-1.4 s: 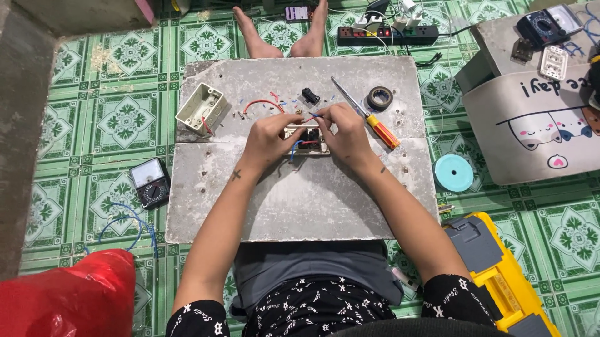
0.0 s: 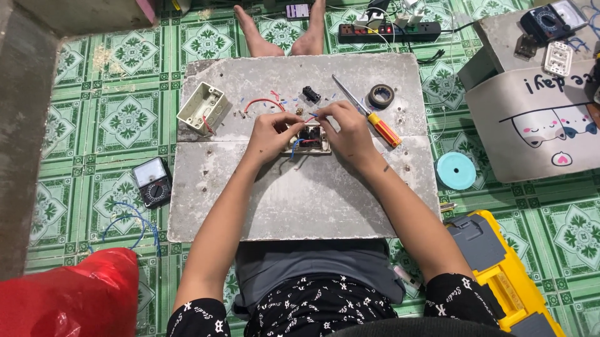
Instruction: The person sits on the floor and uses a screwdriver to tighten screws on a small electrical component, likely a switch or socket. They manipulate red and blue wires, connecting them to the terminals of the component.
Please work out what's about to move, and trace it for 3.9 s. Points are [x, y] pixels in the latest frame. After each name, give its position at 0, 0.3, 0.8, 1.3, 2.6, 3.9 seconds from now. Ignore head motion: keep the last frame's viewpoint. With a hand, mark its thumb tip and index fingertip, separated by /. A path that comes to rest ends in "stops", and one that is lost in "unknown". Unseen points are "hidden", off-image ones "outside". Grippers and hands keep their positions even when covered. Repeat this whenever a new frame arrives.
right hand: [320, 118]/[320, 118] [317, 121]/[312, 121] [310, 121]/[307, 123] stops

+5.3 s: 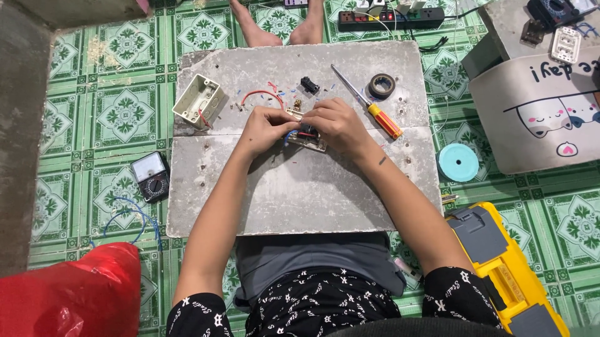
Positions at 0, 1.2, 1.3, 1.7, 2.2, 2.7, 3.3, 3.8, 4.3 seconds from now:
left hand: [297, 125]/[300, 121] [297, 120]/[300, 126] [298, 120]/[302, 125] [298, 120]/[304, 113] [297, 120]/[299, 124] [288, 115]/[294, 110] [293, 153]/[303, 115] [302, 149]/[310, 109] [311, 139]/[312, 105]
right hand: [308, 117]/[304, 122] [311, 116]/[306, 121] [310, 115]/[306, 119] [312, 113]/[307, 116] [310, 117]/[304, 119] [313, 113]/[307, 116] [318, 116]/[314, 116] [331, 114]/[326, 118] [343, 114]/[328, 114]

